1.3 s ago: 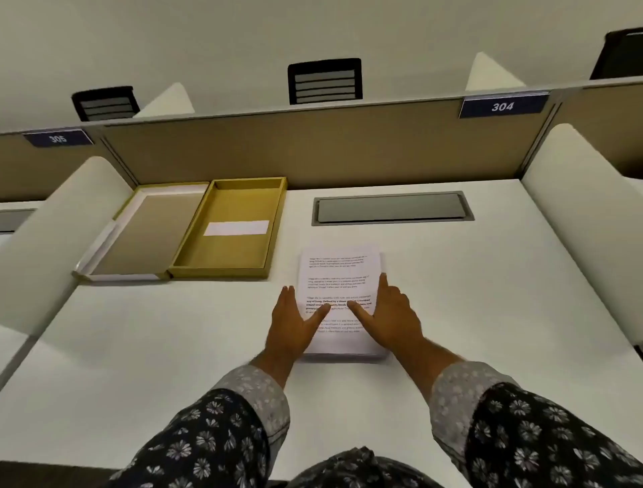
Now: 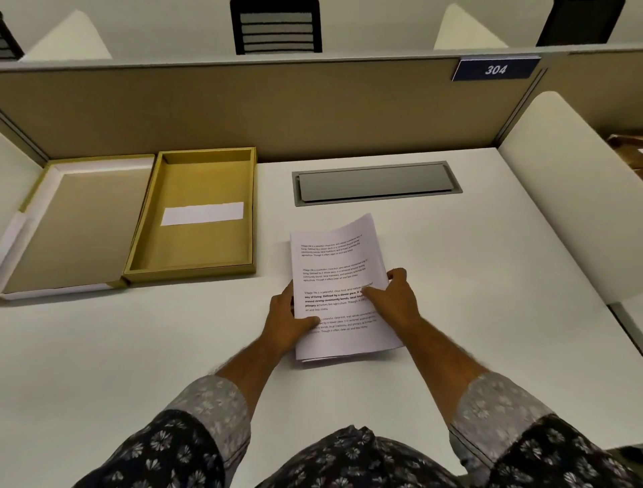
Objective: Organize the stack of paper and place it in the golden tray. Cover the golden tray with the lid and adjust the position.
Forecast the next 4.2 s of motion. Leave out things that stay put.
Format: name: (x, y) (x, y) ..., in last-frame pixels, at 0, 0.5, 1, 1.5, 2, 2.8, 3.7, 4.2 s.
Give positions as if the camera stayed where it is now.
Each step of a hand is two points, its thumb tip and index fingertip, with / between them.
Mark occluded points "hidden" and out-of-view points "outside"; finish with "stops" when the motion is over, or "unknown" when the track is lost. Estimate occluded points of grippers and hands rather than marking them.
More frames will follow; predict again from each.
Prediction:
stack of printed paper: (342, 290) (348, 284) (367, 267) (363, 282) (340, 267) (199, 192) (199, 203) (202, 201)
left hand: (321, 321)/(306, 286) (321, 313)/(305, 285) (332, 300)/(327, 277) (345, 324)/(342, 307) (321, 327)/(316, 311) (168, 222)/(167, 217) (177, 238)/(167, 232) (177, 266)/(156, 246)
right hand: (364, 292)/(383, 281) (381, 300)/(381, 280) (409, 300)/(417, 273) (406, 317)/(400, 294) (388, 317)/(384, 294) (230, 221)/(235, 214) (217, 235)/(237, 236) (225, 259)/(237, 253)

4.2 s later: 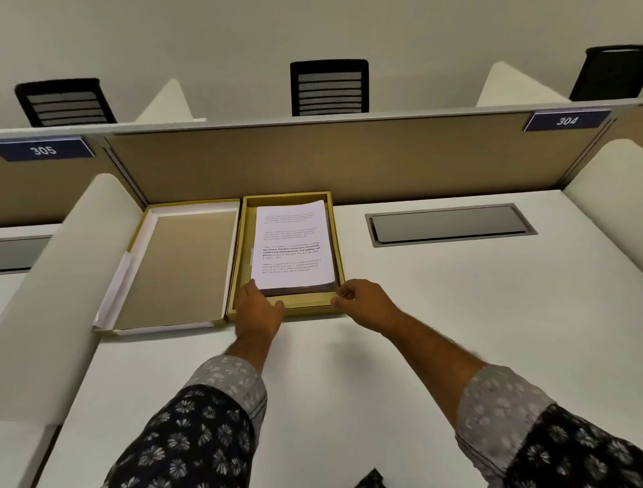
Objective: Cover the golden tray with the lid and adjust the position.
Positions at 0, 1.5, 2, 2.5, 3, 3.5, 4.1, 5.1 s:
golden box lid: (176, 266) (180, 266) (171, 248) (244, 207) (281, 259) (288, 261) (290, 253) (294, 269)
left hand: (281, 306)/(260, 287) (128, 322)/(126, 330) (127, 295)/(106, 289) (251, 288)/(228, 262) (245, 314)/(229, 308) (238, 326)/(232, 310) (242, 292)/(232, 287) (270, 231)/(246, 217)
right hand: (333, 300)/(338, 294) (206, 344)/(220, 312) (212, 321)/(221, 309) (241, 246)/(240, 252) (338, 298)/(335, 309) (342, 314)/(341, 314) (335, 291)/(351, 281) (317, 227)/(326, 214)

